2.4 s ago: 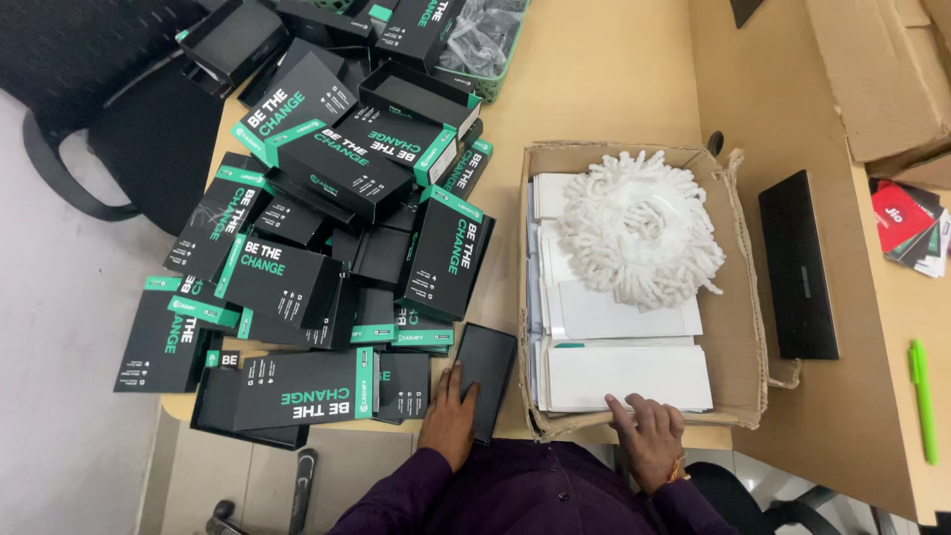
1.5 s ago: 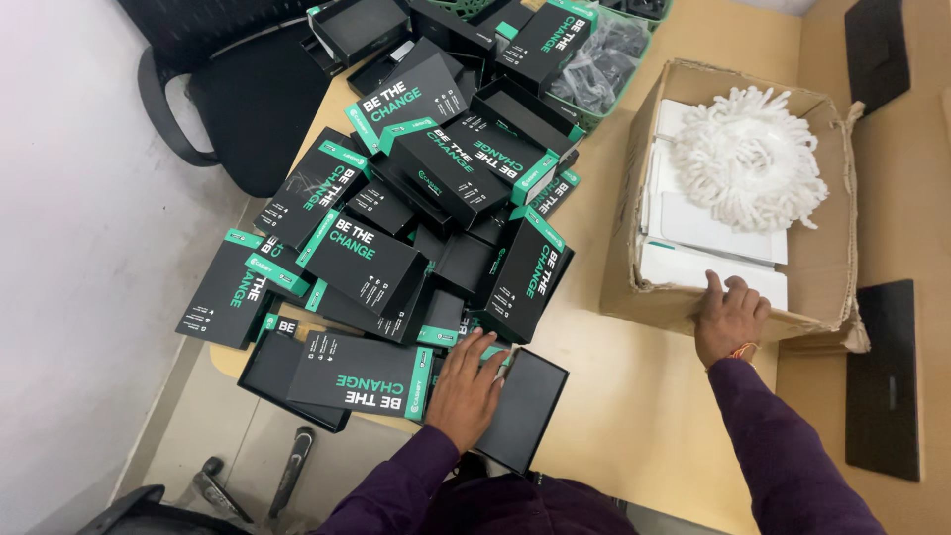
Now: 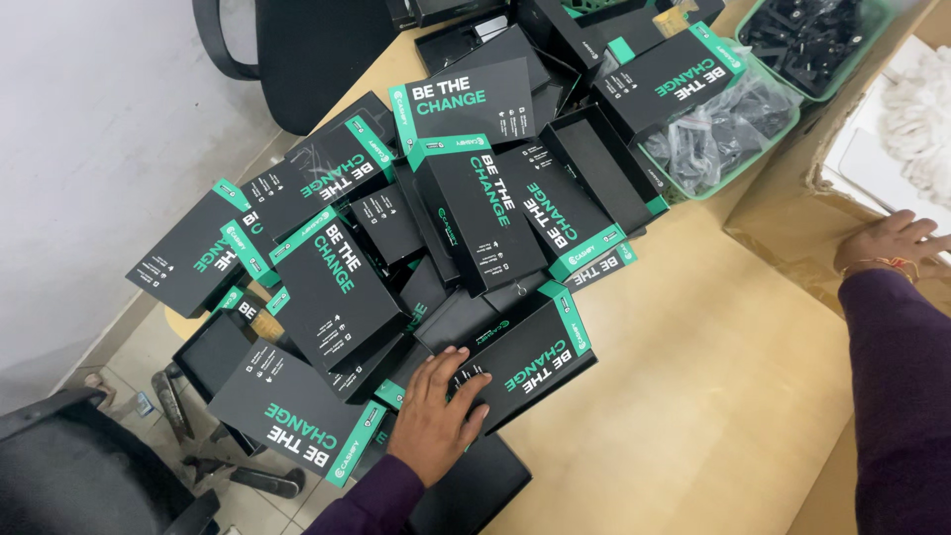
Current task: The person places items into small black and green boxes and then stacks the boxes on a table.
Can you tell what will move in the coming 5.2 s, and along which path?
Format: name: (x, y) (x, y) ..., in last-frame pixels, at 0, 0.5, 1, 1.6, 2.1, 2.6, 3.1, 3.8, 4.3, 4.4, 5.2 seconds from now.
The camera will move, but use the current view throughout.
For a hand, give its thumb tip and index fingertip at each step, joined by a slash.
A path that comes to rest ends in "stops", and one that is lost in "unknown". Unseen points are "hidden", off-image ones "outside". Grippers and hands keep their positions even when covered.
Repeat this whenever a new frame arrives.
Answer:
open cardboard carton with white contents: (869, 171) (850, 181) (845, 225) (838, 290) stops
shallow black box tray: (478, 483) (478, 483) (478, 483) (478, 483) (462, 463) (480, 494) (498, 491) (475, 500) (464, 482) hidden hidden
black and green Be The Change box lid: (523, 361) (531, 357) (529, 358) (521, 393) (503, 464) outside outside outside outside outside outside
left hand: (483, 407)/(484, 376) (491, 405)/(489, 371) (496, 406)/(476, 344) (478, 447)/(483, 397) (408, 516)/(425, 464) (425, 523)/(436, 475) (447, 533)/(454, 489) outside/(474, 513) outside/(470, 515) outside/(467, 516) outside/(487, 515)
right hand: (871, 228)/(919, 210) (847, 234)/(909, 218) unknown

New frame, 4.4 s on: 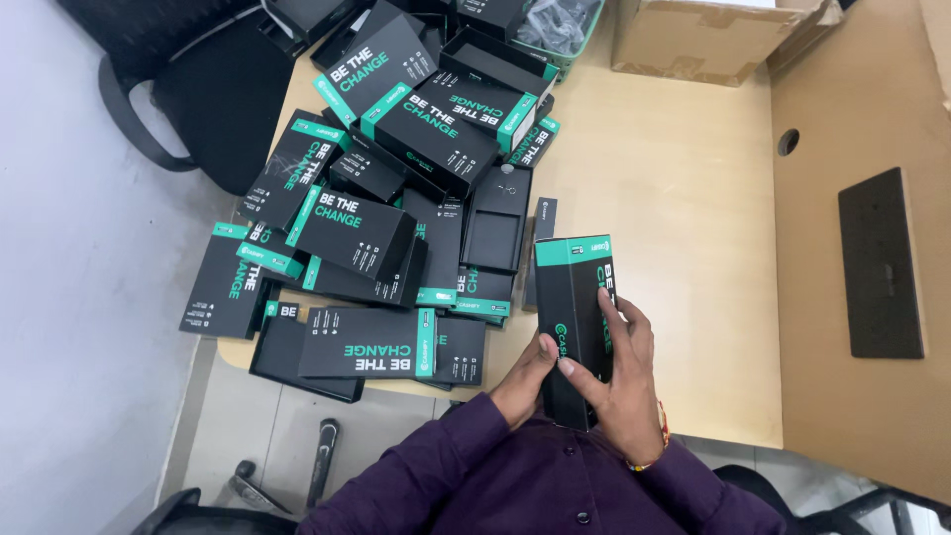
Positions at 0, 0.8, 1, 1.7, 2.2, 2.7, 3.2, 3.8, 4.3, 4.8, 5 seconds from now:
black and green Be The Change box lid: (576, 330) (627, 325) (640, 328) (731, 190) (746, 112) (749, 103) stops
black box base with white interior and brown tape: (541, 230) (541, 230) (541, 230) (538, 241) (540, 247) (594, 253) (534, 267) (507, 260) (525, 289) (588, 280) (643, 280)
black and green Be The Change box: (351, 232) (351, 232) (351, 232) (351, 232) (351, 232) (351, 232) (343, 227) (362, 213) (348, 201) (453, 194) (527, 238)
left hand: (546, 335)/(572, 320) (583, 333)/(585, 320) (604, 333)/(592, 331) (562, 302)/(550, 264) (553, 296)/(533, 262) (557, 295)/(552, 267) (375, 207)/(324, 191) (433, 248)/(396, 225) (424, 271)/(401, 216) (491, 307)/(487, 260) (532, 343)/(549, 313)
right hand: (563, 362)/(607, 291) (596, 423)/(594, 360) (627, 405)/(618, 355) (719, 250)/(709, 219) (716, 167)/(734, 122) (620, 255)/(594, 252) (565, 272)/(534, 275) (525, 264)/(507, 274) (552, 294)/(537, 307) (617, 283)/(587, 286) (665, 284)/(637, 280)

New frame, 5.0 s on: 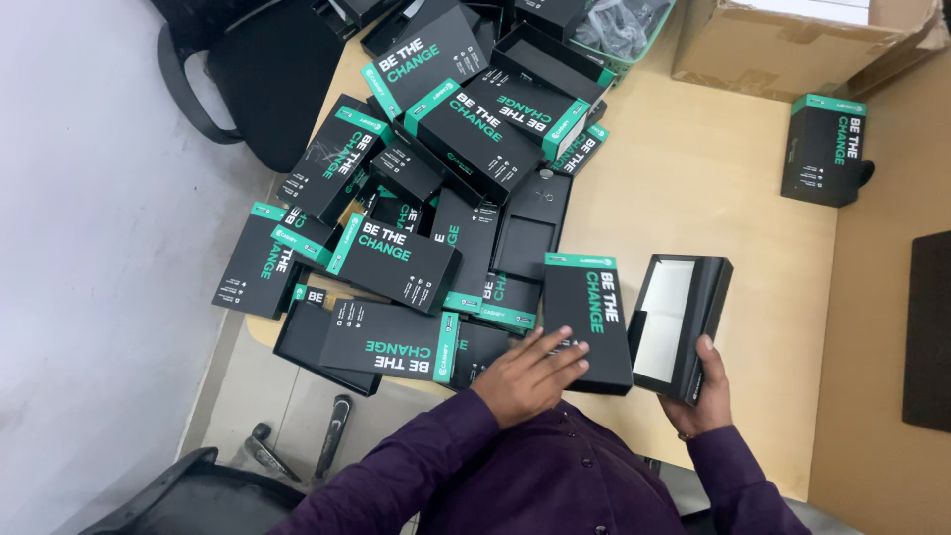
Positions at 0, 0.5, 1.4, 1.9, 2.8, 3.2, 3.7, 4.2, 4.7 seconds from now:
black box base with white interior and brown tape: (679, 327) (670, 351) (619, 334) (629, 347) (620, 342) (626, 346) (634, 352) (677, 362) (715, 383)
black and green Be The Change box: (585, 322) (662, 285) (662, 285) (662, 285) (662, 285) (662, 285) (662, 285) (662, 285) (724, 328)
black compartment insert tray: (532, 223) (532, 223) (556, 283) (580, 325) (573, 327) (580, 338) (582, 335) (521, 285) (552, 279)
left hand: (559, 384)/(581, 357) (568, 357)/(588, 339) (566, 353)/(572, 345) (577, 360)/(542, 300) (564, 319)/(595, 321) (584, 337)/(586, 305) (563, 324)/(577, 323) (522, 301)/(490, 270) (653, 377)/(647, 319)
right hand: (704, 338)/(673, 327) (691, 363)/(668, 358) (635, 345)/(618, 343) (614, 369)/(606, 347) (606, 352)/(644, 303) (613, 354)/(643, 303) (650, 357)/(618, 356) (718, 374)/(679, 365) (753, 394)/(714, 384)

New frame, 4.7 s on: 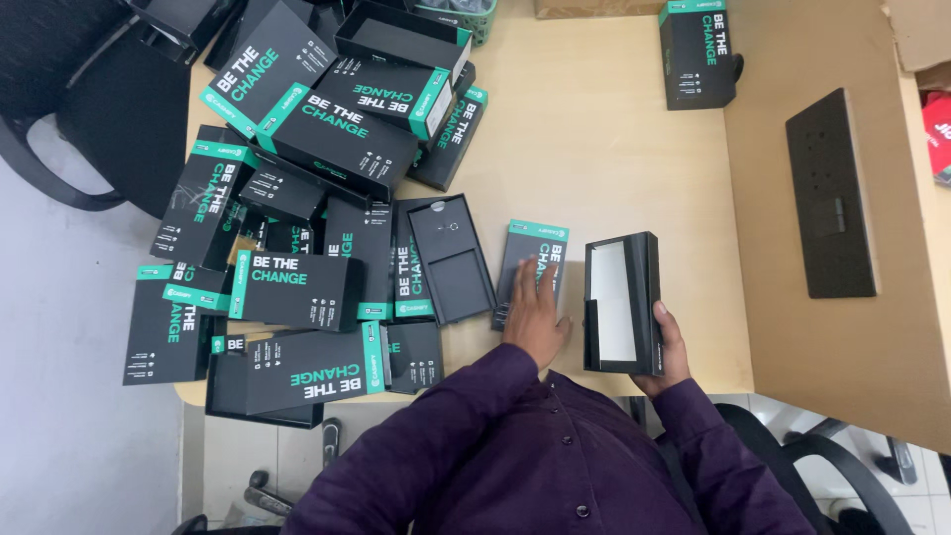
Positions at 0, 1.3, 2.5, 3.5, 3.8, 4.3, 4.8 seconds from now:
black box base with white interior and brown tape: (623, 303) (633, 285) (602, 250) stops
black and green Be The Change box lid: (315, 366) (315, 366) (309, 360) (417, 298) (468, 270) (615, 250) (688, 236)
shallow black box tray: (241, 391) (241, 391) (241, 391) (296, 341) (380, 293) hidden hidden
left hand: (564, 315)/(541, 260) (563, 302)/(502, 265) (325, 387)/(312, 384) (311, 375)/(279, 353) (388, 329)/(389, 270) (570, 284)/(551, 230) (702, 275)/(637, 208)
right hand: (660, 304)/(627, 303) (662, 277)/(634, 281) (330, 424)/(267, 370) (406, 364)/(416, 274) (442, 356)/(479, 239) (598, 325)/(671, 216) (679, 296)/(738, 198)

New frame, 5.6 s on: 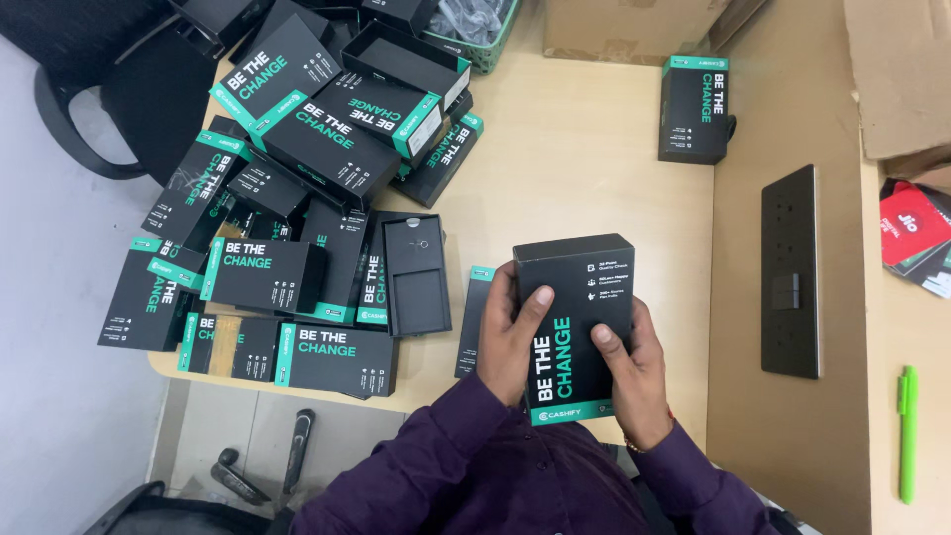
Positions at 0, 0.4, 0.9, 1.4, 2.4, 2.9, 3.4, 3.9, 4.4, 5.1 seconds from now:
black box base with white interior and brown tape: (554, 286) (554, 286) (554, 286) (554, 286) (565, 293) (589, 271) (433, 261) (443, 282) (516, 289) (599, 334)
black and green Be The Change box: (475, 320) (475, 320) (475, 320) (475, 320) (493, 303) (490, 314) (458, 325) stops
black and green Be The Change box lid: (574, 330) (569, 279) (622, 231) (624, 161) (636, 93) stops
left hand: (546, 288)/(541, 263) (521, 228)/(524, 220) (593, 278)/(564, 254) (555, 364)/(564, 321) (510, 364)/(515, 311) (476, 360)/(475, 327) (400, 303)/(382, 268) (365, 300)/(356, 267) (262, 299)/(255, 224) (364, 373)/(379, 355)
right hand: (600, 324)/(605, 294) (613, 316)/(621, 279) (649, 260)/(653, 249) (607, 229)/(624, 195) (533, 327)/(572, 280) (553, 312)/(595, 269) (409, 311)/(441, 253) (425, 326)/(453, 269) (481, 337)/(522, 287) (559, 375)/(609, 340)

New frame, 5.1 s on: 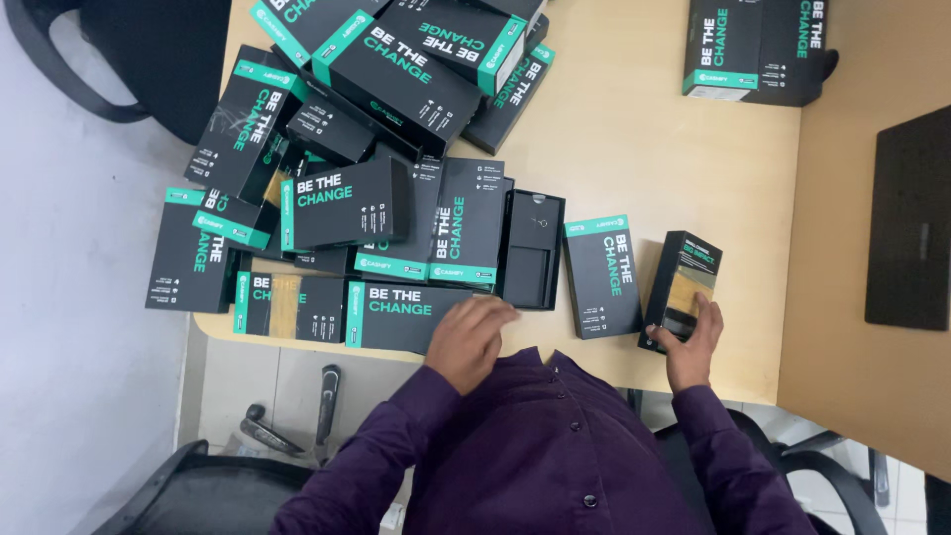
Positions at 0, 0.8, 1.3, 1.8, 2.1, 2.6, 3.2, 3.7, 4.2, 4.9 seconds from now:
black box base with white interior and brown tape: (682, 291) (713, 270) stops
black and green Be The Change box: (603, 276) (600, 277) (651, 288) (667, 301) (626, 306) (572, 301) (570, 260) (854, 78) (891, 4) (854, 14)
black compartment insert tray: (532, 250) (532, 250) (539, 244) (599, 222) (618, 197) stops
left hand: (489, 331)/(508, 313) (422, 335)/(383, 342) (547, 306)/(499, 286) (593, 301)/(576, 267) (555, 253)/(579, 243) (518, 271)/(561, 269) (539, 226)/(543, 209) (785, 163)/(793, 84) (810, 79)/(820, 38) (741, 106)/(758, 70)
right hand: (652, 332)/(703, 297) (575, 310)/(625, 256) (661, 313)/(658, 285) (656, 330)/(677, 285) (604, 346)/(641, 282) (550, 349)/(593, 277) (592, 316)/(622, 268) (838, 141)/(850, 122) (836, 96)/(886, 62) (778, 145)/(817, 102)

